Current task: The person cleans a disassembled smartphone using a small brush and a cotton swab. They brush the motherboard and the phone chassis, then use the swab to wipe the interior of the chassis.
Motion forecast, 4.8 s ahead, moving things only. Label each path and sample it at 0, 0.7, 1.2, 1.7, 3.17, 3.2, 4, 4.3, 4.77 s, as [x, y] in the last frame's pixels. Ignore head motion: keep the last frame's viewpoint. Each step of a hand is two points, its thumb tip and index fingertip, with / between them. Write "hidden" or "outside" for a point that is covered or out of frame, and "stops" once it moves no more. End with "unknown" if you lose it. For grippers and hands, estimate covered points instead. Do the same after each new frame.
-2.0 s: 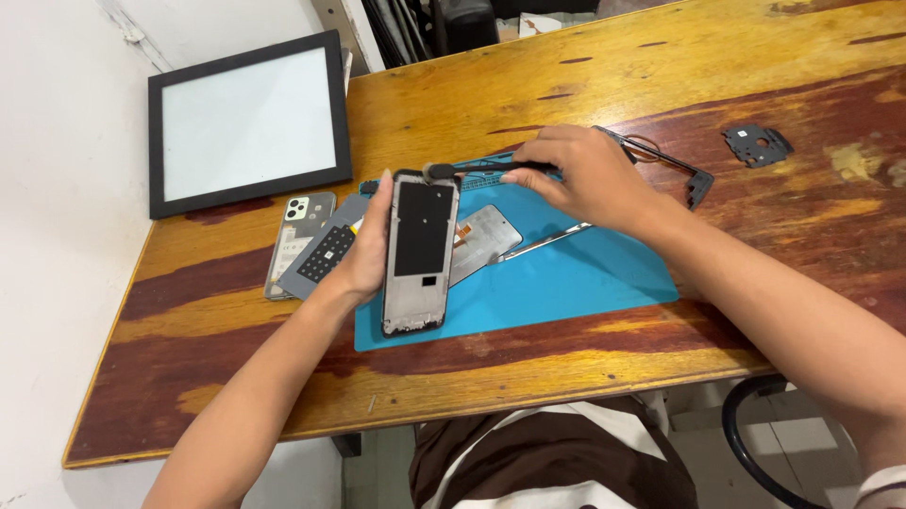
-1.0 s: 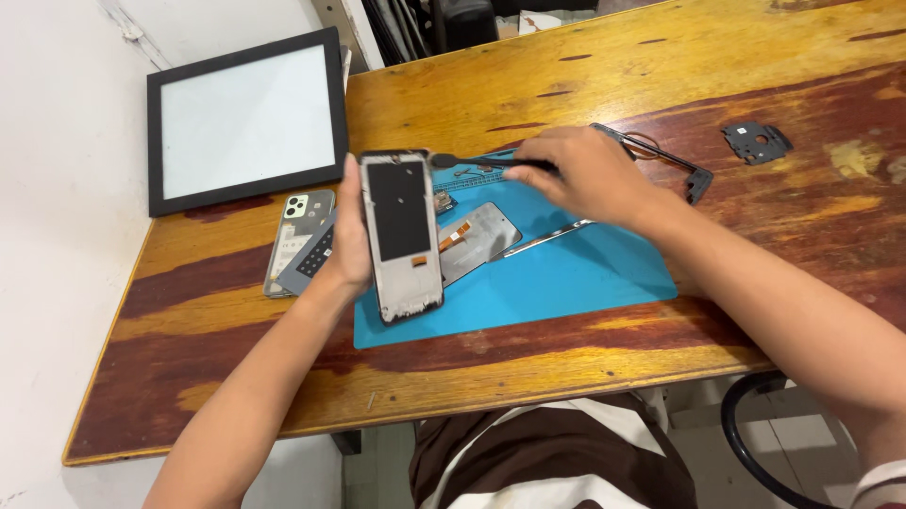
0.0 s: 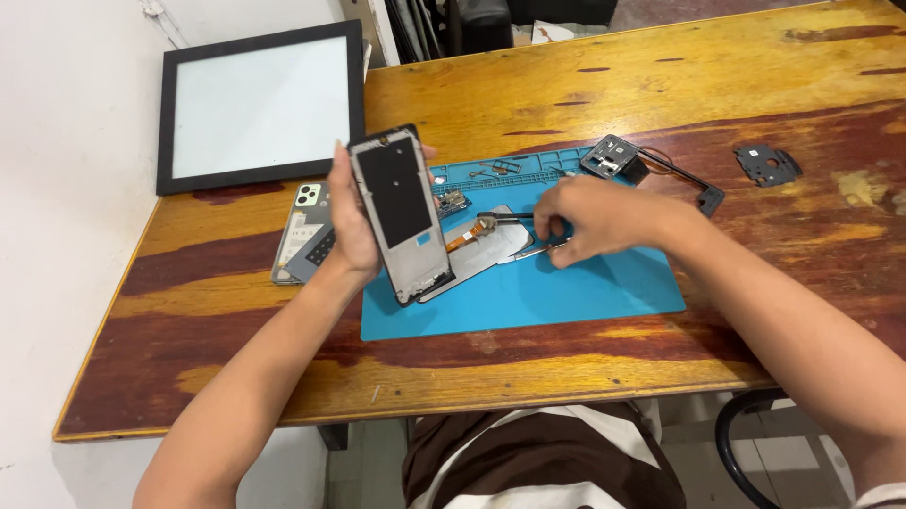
phone chassis: [401, 215] [432, 230] [440, 242] [456, 251] [468, 268] stops
thin metal scraper tool: [542, 250] [520, 211] [510, 205] [498, 198] [492, 210] stops
left hand: [336, 147]/[430, 158] [380, 160]/[460, 163] [389, 160]/[464, 145] [415, 168]/[490, 162] [447, 204]/[494, 172] [447, 205]/[495, 174] [439, 207]/[493, 176] stops
right hand: [557, 256]/[550, 236] [525, 226]/[499, 192] [507, 198]/[484, 170] [504, 205]/[484, 180] [499, 219]/[505, 208] [499, 220]/[504, 209] [501, 225]/[478, 184] stops

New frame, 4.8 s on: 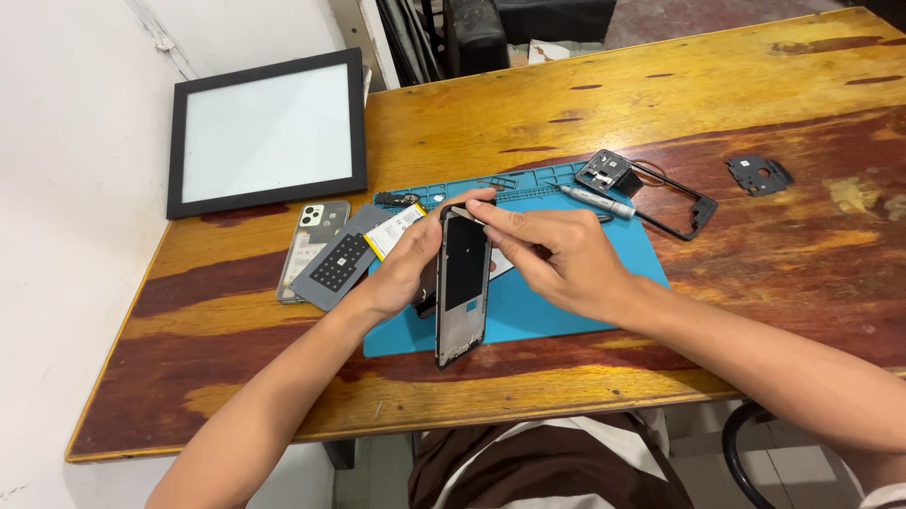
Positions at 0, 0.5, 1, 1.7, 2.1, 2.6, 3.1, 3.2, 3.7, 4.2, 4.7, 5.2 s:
phone chassis: [463, 284] [463, 285] [463, 286] [447, 259] [441, 255] [448, 265] [455, 268] [456, 269] [452, 266] [453, 267] [460, 269] [460, 269]
thin metal scraper tool: [483, 223] [475, 241] [476, 244] [463, 293] [466, 309] [475, 240] [474, 241] [474, 240] [477, 238] [478, 237] [474, 247] [477, 246]
left hand: [433, 224]/[488, 194] [434, 237]/[485, 197] [430, 247]/[483, 201] [394, 208]/[456, 174] [392, 201]/[453, 172] [404, 206]/[465, 180] [409, 216]/[478, 190] [409, 216]/[478, 190] [406, 215]/[472, 189] [408, 216]/[475, 189] [423, 233]/[480, 188] [419, 230]/[484, 192]
right hand: [494, 237]/[471, 202] [487, 259]/[461, 223] [488, 260]/[460, 226] [487, 307]/[431, 273] [463, 321]/[465, 308] [482, 250]/[473, 244] [481, 252]/[471, 254] [481, 252]/[471, 254] [482, 248]/[473, 250] [483, 248]/[472, 249] [481, 258]/[473, 255] [482, 256]/[474, 254]

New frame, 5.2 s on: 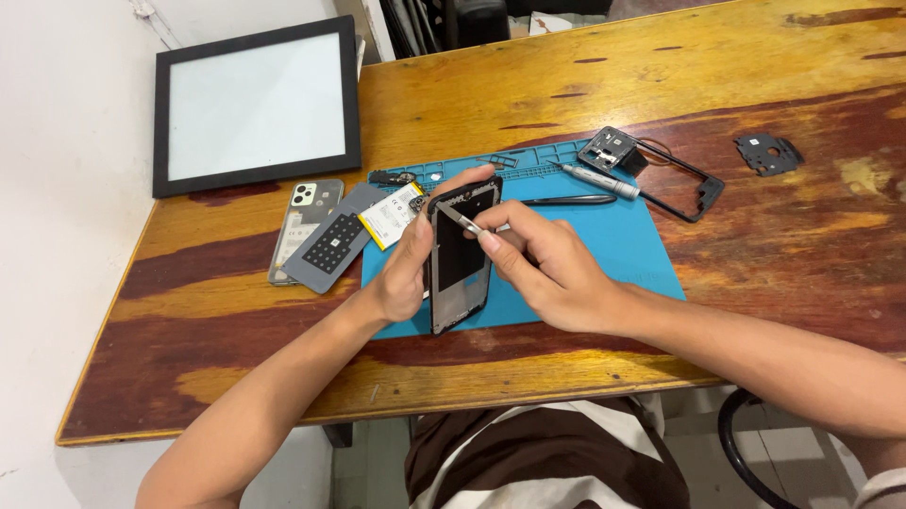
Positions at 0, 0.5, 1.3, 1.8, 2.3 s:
phone chassis: [462, 256] [462, 257] [438, 257] [431, 255] [420, 242]
thin metal scraper tool: [478, 232] [477, 230] [463, 286] [458, 284] [456, 301]
left hand: [419, 215]/[486, 175] [429, 218]/[483, 170] [406, 260]/[466, 189] [398, 249]/[451, 193] [390, 215]/[440, 174]
right hand: [484, 242]/[475, 240] [485, 242]/[476, 242] [465, 295]/[454, 296] [459, 293]/[454, 301] [459, 312]/[458, 318]

